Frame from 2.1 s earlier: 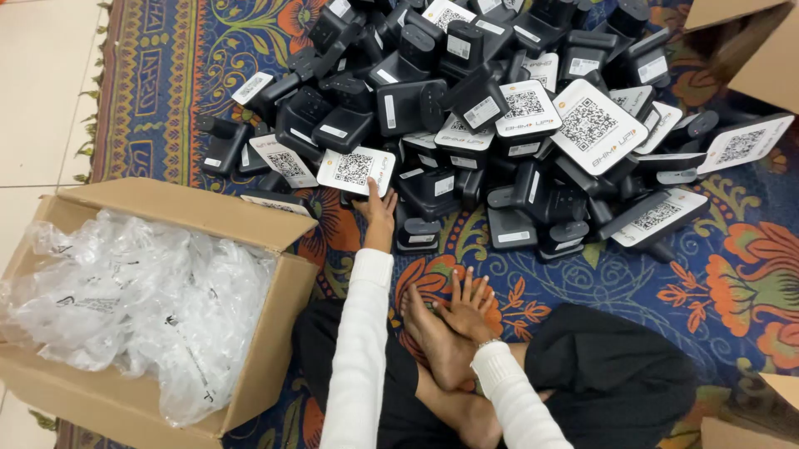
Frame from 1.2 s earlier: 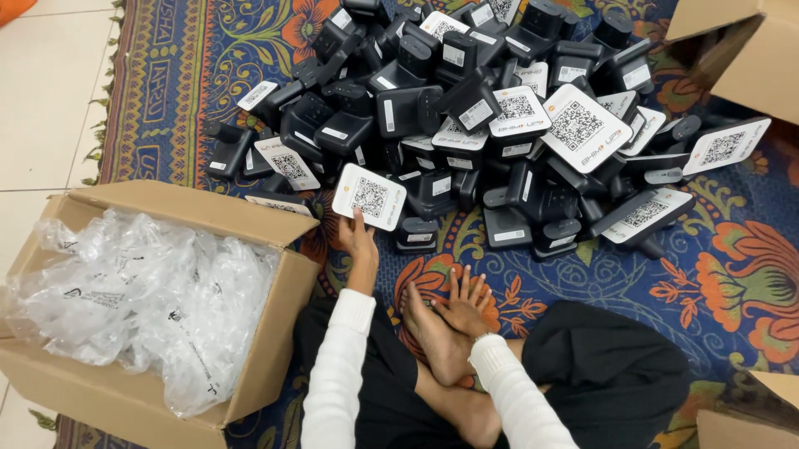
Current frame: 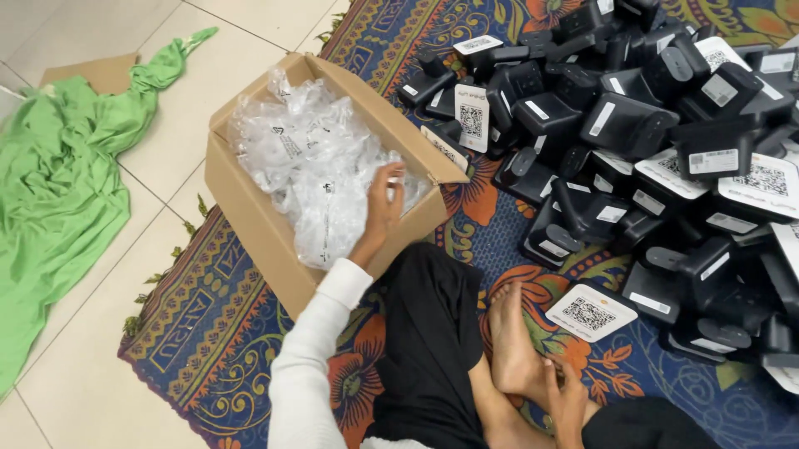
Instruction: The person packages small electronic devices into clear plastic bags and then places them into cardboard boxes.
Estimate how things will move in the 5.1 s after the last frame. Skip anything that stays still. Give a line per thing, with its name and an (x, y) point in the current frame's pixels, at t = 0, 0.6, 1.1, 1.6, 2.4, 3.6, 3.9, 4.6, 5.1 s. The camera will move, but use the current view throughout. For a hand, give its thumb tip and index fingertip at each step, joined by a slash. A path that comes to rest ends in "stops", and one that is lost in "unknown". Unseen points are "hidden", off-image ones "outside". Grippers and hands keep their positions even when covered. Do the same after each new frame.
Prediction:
clear plastic bag: hidden (290, 109) (314, 51) (495, 174) (561, 361) (526, 375) (519, 379) (534, 390) (484, 326)
left hand: (398, 183)/(401, 164) (319, 135)/(312, 122) (328, 88)/(322, 66) (465, 188)/(457, 154) (512, 324)/(537, 283) (532, 315)/(534, 312) (521, 288)/(523, 304) (530, 283)/(531, 289) (559, 284)/(559, 289)
right hand: (548, 361)/(551, 355) (557, 369)/(559, 365) (554, 363)/(556, 359) (543, 358)/(546, 355) (645, 373)/(673, 355) (598, 392)/(607, 359) (600, 394)/(620, 355) (652, 390)/(661, 388) (613, 399)/(606, 384)

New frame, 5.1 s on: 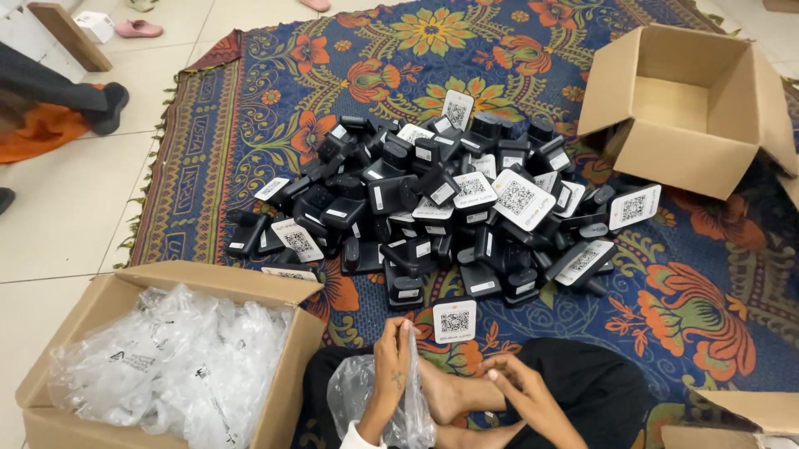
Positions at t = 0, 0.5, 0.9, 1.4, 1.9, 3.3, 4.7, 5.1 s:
clear plastic bag: (378, 397) (378, 330) (428, 339) (400, 336) (387, 331) (425, 339) (411, 329) (454, 319)
left hand: (404, 322)/(410, 326) (419, 265)/(414, 262) (398, 261)/(395, 262) (361, 261)/(358, 262) (364, 266)/(358, 266) (470, 298)/(465, 284) (438, 263)/(436, 260) (388, 273)/(385, 274)
right hand: (492, 375)/(485, 369) (445, 365)/(452, 331) (483, 338)/(485, 329) (454, 341)/(456, 323) (441, 342)/(436, 327) (478, 287)/(477, 283) (413, 314)/(405, 296) (528, 302)/(529, 297)

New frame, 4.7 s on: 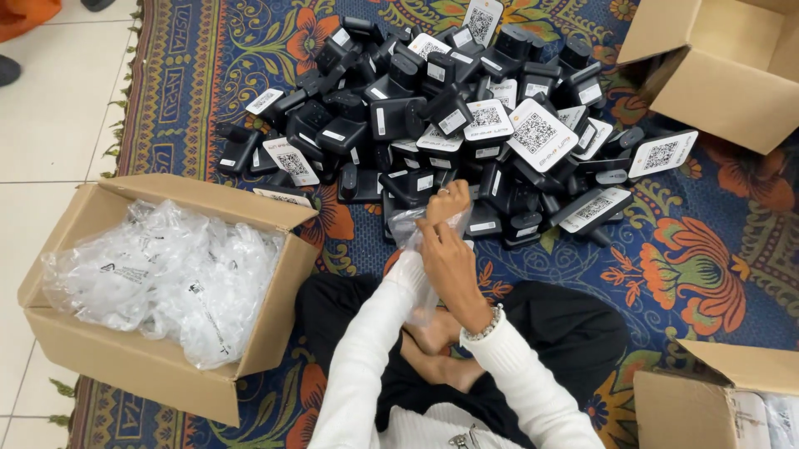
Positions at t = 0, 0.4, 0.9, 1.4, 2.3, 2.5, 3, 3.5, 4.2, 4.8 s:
clear plastic bag: (422, 256) (465, 249) (441, 243) (440, 241) (439, 235) (434, 238) (412, 245) (387, 254) (375, 289) (372, 242)
left hand: (454, 190)/(453, 188) (400, 198)/(397, 199) (384, 225)/(390, 215) (387, 226)/(382, 211) (383, 236)/(380, 241) (367, 235)/(365, 242) (343, 253)/(350, 256) (324, 279)/(333, 281) (403, 239)/(409, 223) (427, 246)/(440, 239)
right hand: (427, 242)/(421, 222) (545, 238)/(546, 233) (506, 227)/(513, 217) (471, 274)/(474, 261) (484, 267)/(484, 261) (485, 264)/(489, 262) (466, 261)/(469, 260) (447, 252)/(459, 255) (434, 258)/(441, 252) (437, 254)/(434, 244)

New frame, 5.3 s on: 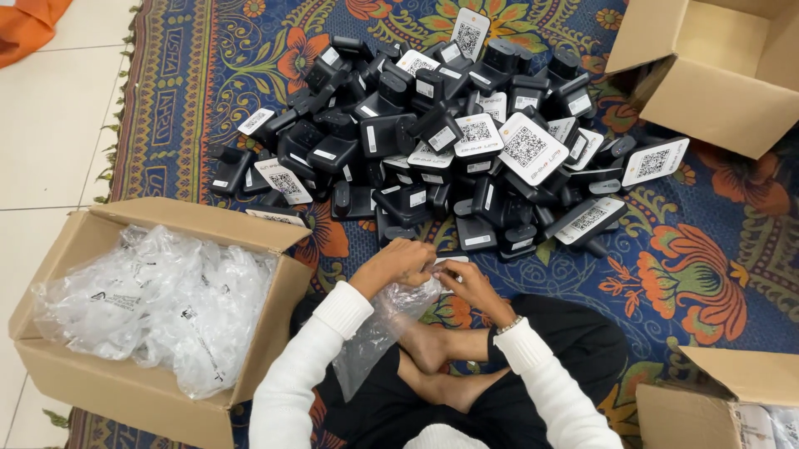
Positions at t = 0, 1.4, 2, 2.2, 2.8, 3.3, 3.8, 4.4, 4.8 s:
black device with white QR-code face: (451, 267) (451, 279) (477, 296) (460, 301) (471, 277) (464, 272) (444, 300) (423, 308) (425, 310)
clear plastic bag: (381, 324) (345, 273) (370, 254) (379, 239) (374, 286) (381, 251) (374, 260) (358, 257) (352, 257)
left hand: (427, 275)/(423, 267) (410, 269)/(407, 264) (427, 274)/(417, 272) (426, 276)/(422, 269) (424, 283)/(443, 261) (424, 288)/(438, 248) (426, 269)/(426, 252) (396, 287)/(387, 282) (377, 287)/(376, 278)
right hand: (436, 275)/(434, 271) (451, 275)/(451, 252) (500, 275)/(486, 272) (481, 281)/(469, 277) (492, 269)/(480, 262) (487, 281)/(477, 269) (452, 310)/(468, 290) (435, 314)/(449, 295) (442, 315)/(451, 297)

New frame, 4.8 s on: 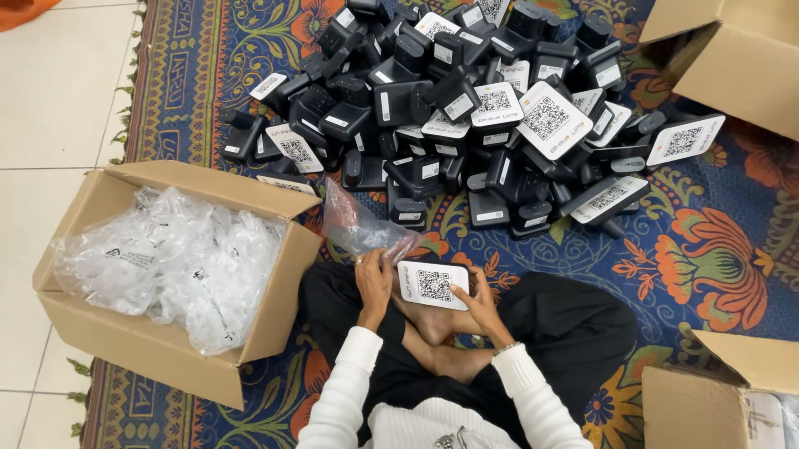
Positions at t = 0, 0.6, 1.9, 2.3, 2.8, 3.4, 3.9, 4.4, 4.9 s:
black device with white QR-code face: (433, 283) (469, 275) (466, 273) (469, 267) (459, 271) (440, 274) (451, 259) stops
clear plastic bag: (362, 227) (372, 210) (386, 229) (392, 230) (410, 235) (447, 277) (458, 267) stops
left hand: (386, 258)/(385, 249) (402, 245)/(398, 244) (410, 280)/(430, 246) (417, 285)/(438, 247) (453, 294)/(467, 262) (491, 330)/(509, 306) (473, 303)/(495, 283) (436, 291)/(451, 277) (423, 276)/(425, 270)
right hand: (450, 288)/(460, 272) (500, 259)/(483, 253) (492, 262)/(478, 253) (496, 267)/(495, 249) (487, 282)/(491, 264) (460, 300)/(465, 285) (468, 278)/(458, 269) (469, 286)/(485, 260) (491, 276)/(485, 272)

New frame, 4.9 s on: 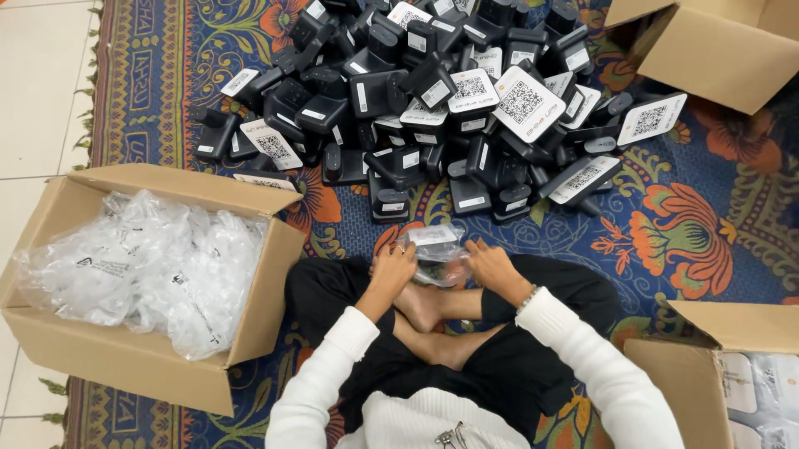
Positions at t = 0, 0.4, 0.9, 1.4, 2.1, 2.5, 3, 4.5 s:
black device with white QR-code face: (436, 244) (438, 244) (437, 246) (433, 251) (431, 254) (441, 263) (484, 277) outside
clear plastic bag: (437, 253) (439, 245) (438, 246) (434, 254) (432, 257) (444, 263) (493, 274) outside
left hand: (407, 266)/(409, 260) (409, 273)/(405, 254) (406, 251)/(403, 253) (401, 256)/(416, 234) (407, 254)/(408, 239) (421, 272)/(389, 265) (469, 293)/(465, 275) (557, 367)/(566, 359)
right hand: (474, 262)/(468, 258) (472, 257)/(472, 244) (466, 242)/(477, 246) (465, 256)/(462, 251) (439, 272)/(454, 256) (458, 262)/(456, 262) (502, 300)/(515, 288) outside

